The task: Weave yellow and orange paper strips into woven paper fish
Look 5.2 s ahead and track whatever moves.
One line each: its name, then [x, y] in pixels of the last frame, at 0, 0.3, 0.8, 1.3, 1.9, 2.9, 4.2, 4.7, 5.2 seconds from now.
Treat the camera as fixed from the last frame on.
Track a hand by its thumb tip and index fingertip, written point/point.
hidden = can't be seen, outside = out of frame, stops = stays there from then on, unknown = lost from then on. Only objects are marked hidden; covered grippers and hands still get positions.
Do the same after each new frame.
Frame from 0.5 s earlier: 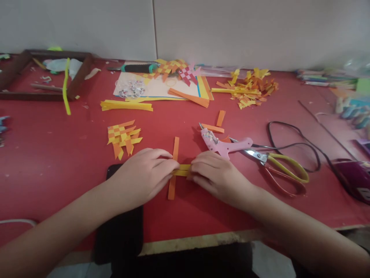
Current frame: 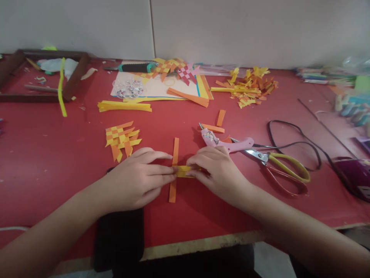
pink hot glue gun: [223, 144] [223, 144] [223, 144] [223, 144] [223, 144] [223, 162] [207, 164] [231, 153] [250, 145]
left hand: [164, 181]/[178, 179] [164, 180]/[178, 179] [163, 183]/[175, 180] [164, 183]/[175, 180] [166, 181]/[172, 182] [160, 183]/[175, 178] [165, 194]/[177, 185] stops
right hand: [189, 167]/[190, 169] [190, 166]/[190, 169] [190, 165]/[190, 169] [199, 178]/[186, 176] [247, 152]/[225, 143] [230, 168]/[240, 170] [222, 168]/[236, 172] unknown

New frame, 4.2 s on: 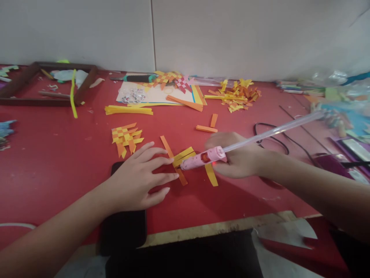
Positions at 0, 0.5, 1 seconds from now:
pink hot glue gun: [203, 158] [225, 150] [241, 143]

